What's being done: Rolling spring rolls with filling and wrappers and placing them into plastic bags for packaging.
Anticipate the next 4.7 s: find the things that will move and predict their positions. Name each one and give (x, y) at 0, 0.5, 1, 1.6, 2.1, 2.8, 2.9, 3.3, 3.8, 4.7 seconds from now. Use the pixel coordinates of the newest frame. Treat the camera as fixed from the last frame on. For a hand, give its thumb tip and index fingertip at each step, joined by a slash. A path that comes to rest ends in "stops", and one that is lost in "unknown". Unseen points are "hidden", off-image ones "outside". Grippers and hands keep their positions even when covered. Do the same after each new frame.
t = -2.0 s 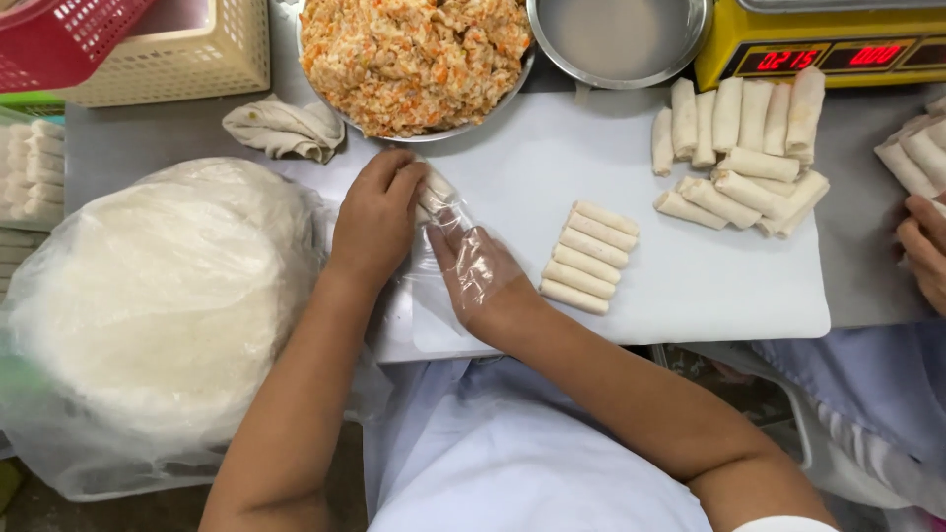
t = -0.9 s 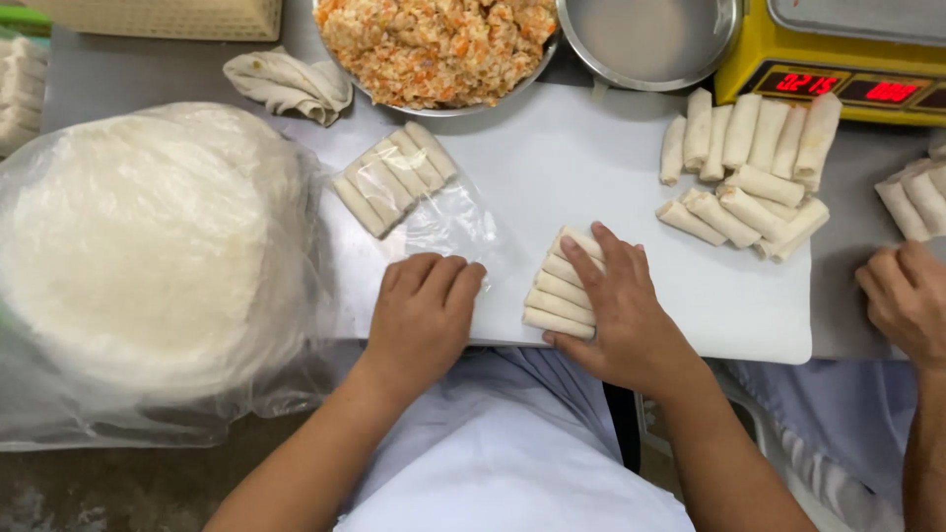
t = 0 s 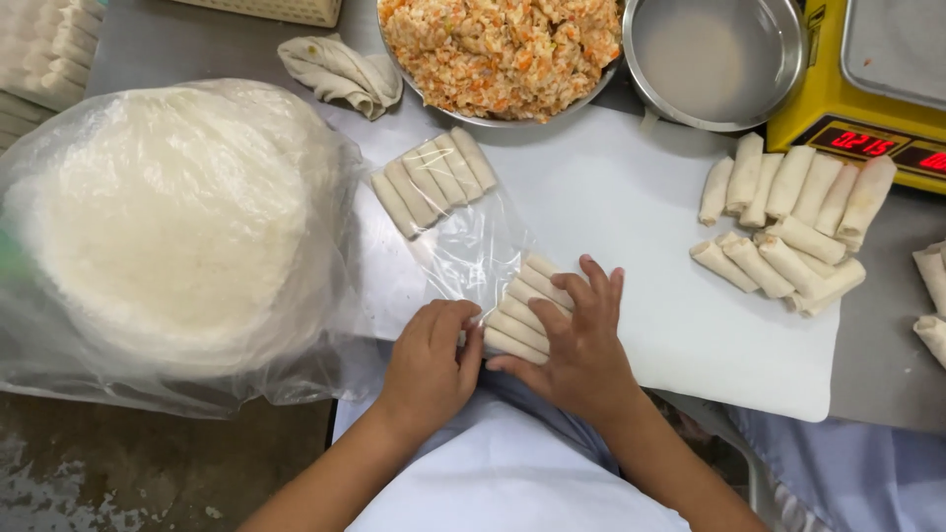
row of six spring rolls: (526, 310) (511, 298) (510, 293) (502, 289) (491, 295) (493, 275) (487, 271) (479, 267) (473, 283) (463, 280)
left hand: (476, 328)/(477, 313) (470, 329)/(465, 310) (473, 333)/(468, 317) (464, 329)/(465, 322) (452, 351)/(456, 336) (528, 307)/(527, 284) (527, 313)/(535, 291) (523, 294)/(520, 279) (448, 337)/(445, 318) (440, 346)/(439, 342)
right hand: (492, 363)/(531, 303) (482, 322)/(489, 281) (500, 338)/(526, 292) (484, 327)/(529, 277) (564, 318)/(558, 294) (550, 281)/(548, 281) (545, 284)/(543, 285) (544, 297)/(544, 305) (479, 326)/(485, 280) (452, 322)/(468, 275)

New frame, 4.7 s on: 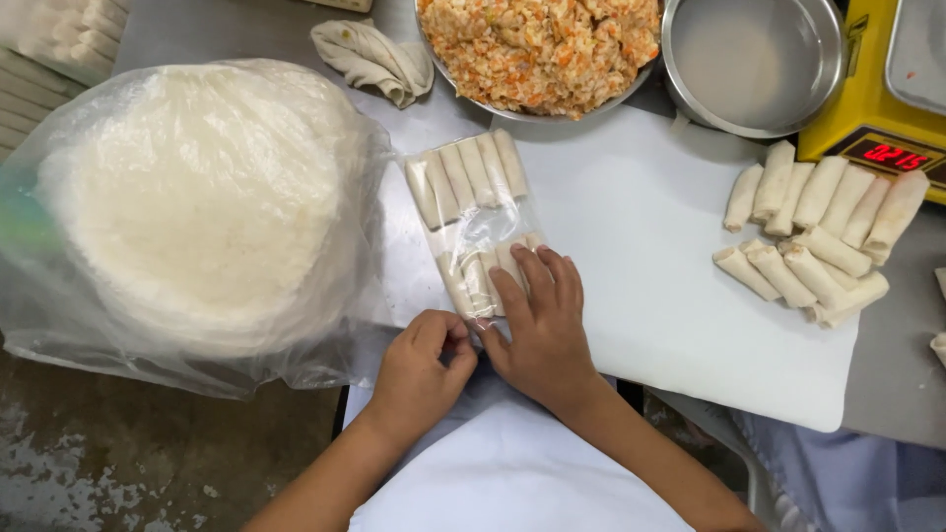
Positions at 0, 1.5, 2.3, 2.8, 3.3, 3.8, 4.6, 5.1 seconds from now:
clear plastic bag of spring rolls: (477, 226) (475, 235) (475, 233) (475, 227) (485, 214) (500, 243) (499, 240) (509, 242)
row of six spring rolls: (488, 276) (490, 275) (481, 267) (483, 260) (500, 239) (512, 269) (515, 267) (527, 268)
left hand: (460, 341)/(461, 337) (481, 335)/(489, 306) (458, 349)/(469, 336) (499, 320)/(515, 295) (535, 264)/(532, 256) (490, 356)/(498, 349) (494, 356)/(498, 357) (558, 342)/(546, 345)
right hand: (475, 317)/(493, 272) (571, 313)/(571, 305) (493, 301)/(514, 252) (545, 305)/(547, 265) (556, 300)/(553, 270) (572, 316)/(564, 289) (533, 314)/(558, 271) (531, 288)/(545, 241)

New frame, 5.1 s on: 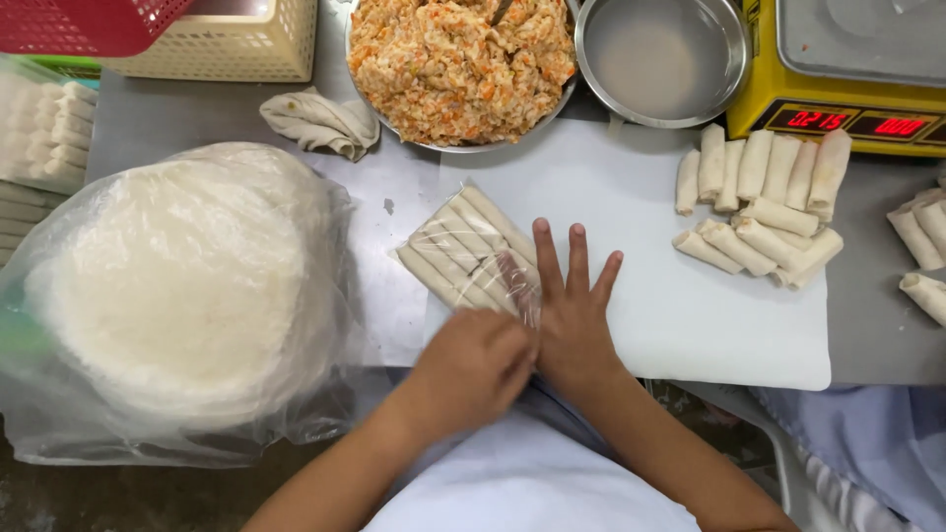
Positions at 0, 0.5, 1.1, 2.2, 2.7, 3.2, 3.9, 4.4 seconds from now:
clear plastic bag of spring rolls: (470, 263) (482, 258) (498, 265) (481, 253) (481, 256) (474, 252) (477, 261) (472, 261)
row of six spring rolls: (492, 284) (501, 291) (518, 290) (515, 279) hidden hidden hidden hidden
left hand: (531, 348)/(521, 354) (483, 273)/(488, 252) (504, 278)/(502, 258) (544, 330)/(559, 265) (573, 338)/(583, 245) (568, 359)/(583, 265) (560, 378)/(568, 279) (561, 375)/(568, 278)
right hand: (503, 301)/(504, 255) (539, 283)/(500, 244) (590, 326)/(548, 301) (595, 306)/(590, 299) (740, 194)/(707, 227) (934, 191)/outside (603, 330)/(609, 287) (605, 328)/(607, 290)

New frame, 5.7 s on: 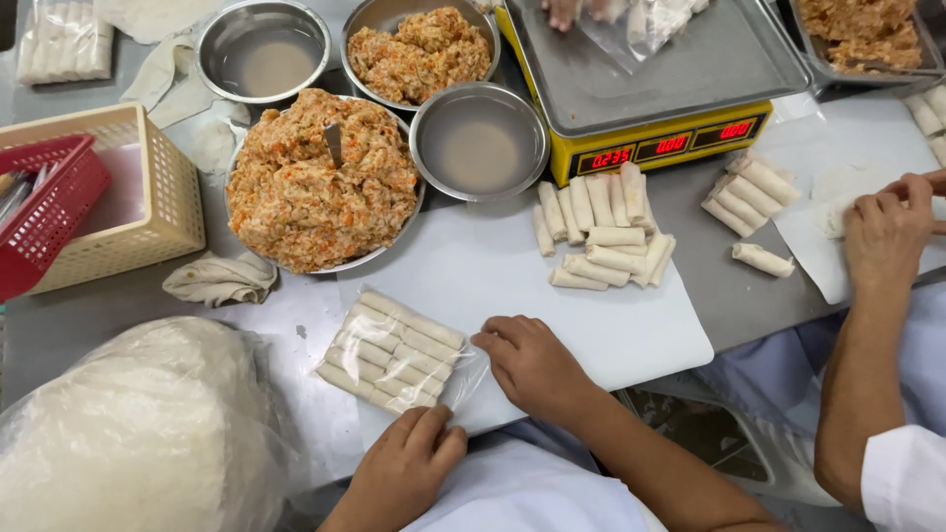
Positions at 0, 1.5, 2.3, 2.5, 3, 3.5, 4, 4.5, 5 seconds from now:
clear plastic bag of spring rolls: (396, 355) (717, 76) (620, 71) (620, 71) (621, 70) (642, 263) (481, 302) stops
row of six spring rolls: (423, 369) (744, 48) (629, 89) (629, 89) (629, 88) (648, 249) (493, 321) stops
left hand: (442, 429)/(450, 433) (350, 465)/(349, 440) (352, 470)/(343, 442) (346, 476)/(339, 448) (355, 474)/(349, 447) (396, 447)/(392, 415) (510, 411)/(505, 390) (502, 382)/(507, 381) (443, 325)/(440, 309)
right hand: (495, 354)/(474, 339) outside (675, 154)/(678, 88) (661, 150)/(663, 90) (669, 127)/(665, 113) (680, 147)/(651, 150) (562, 393)/(552, 384) (544, 368)/(534, 351) (529, 340)/(517, 331)

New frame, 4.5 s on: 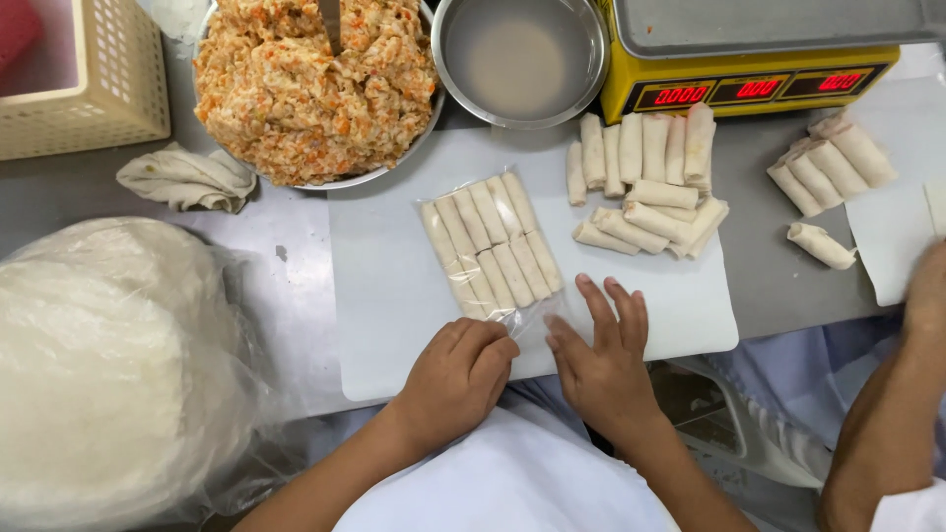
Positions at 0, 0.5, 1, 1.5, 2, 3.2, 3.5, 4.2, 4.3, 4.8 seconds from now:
row of six spring rolls: (506, 276) (504, 278) (516, 289) (524, 291) (526, 300) hidden hidden hidden hidden hidden
bunch of three spring rolls: hidden hidden (520, 295) (527, 299) (530, 307) (677, 169) stops
left hand: (504, 352)/(510, 352) (444, 276)/(443, 257) (474, 275)/(486, 256) (493, 292)/(504, 274) (492, 291)/(501, 269) (488, 297)/(494, 275) (488, 295)/(494, 274) (496, 311)/(499, 276) (528, 347)/(524, 297) (525, 313)/(527, 289)
right hand: (552, 338)/(545, 318) (540, 302)/(528, 291) (558, 327)/(554, 326) (561, 312)/(562, 305) (509, 346)/(557, 301) (668, 195)/(718, 158) (585, 319)/(598, 264) (545, 348)/(569, 355) (543, 345)/(557, 340) (546, 312)/(557, 314)

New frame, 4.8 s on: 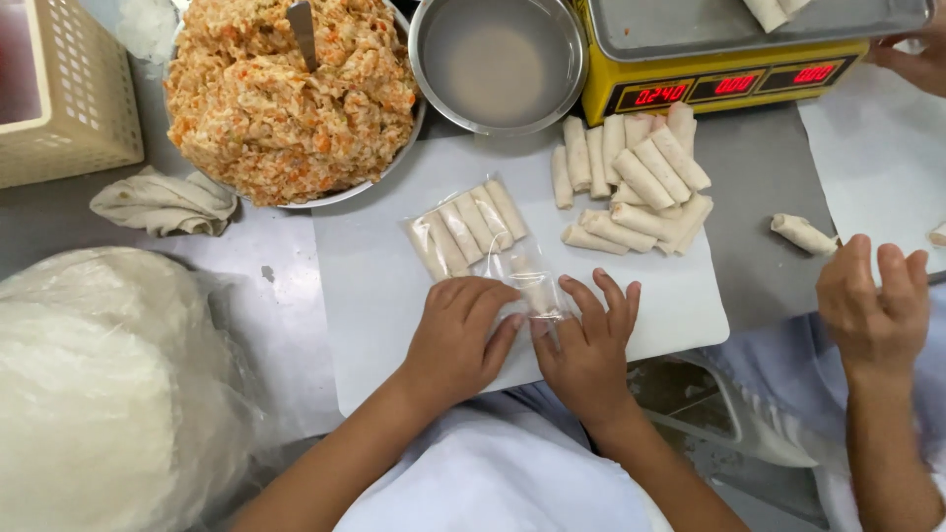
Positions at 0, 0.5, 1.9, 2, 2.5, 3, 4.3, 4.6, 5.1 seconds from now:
clear plastic bag of spring rolls: (482, 263) (479, 262) (480, 255) (484, 257) (485, 261) (475, 265) (472, 270) (479, 262) (432, 285)
left hand: (518, 321)/(519, 296) (538, 353)/(528, 308) (539, 326)/(555, 302) (546, 346)/(566, 329) (541, 377)/(551, 350) (524, 368)/(537, 339) (503, 378)/(504, 397) (508, 382)/(512, 399) outside
right hand: (539, 316)/(550, 318) (543, 333)/(561, 342) (546, 314)/(558, 317) (540, 314)/(559, 318) (547, 311)/(562, 299) (526, 311)/(556, 292) (538, 297)/(546, 264) (545, 295)/(558, 267) (447, 372)/(419, 334)

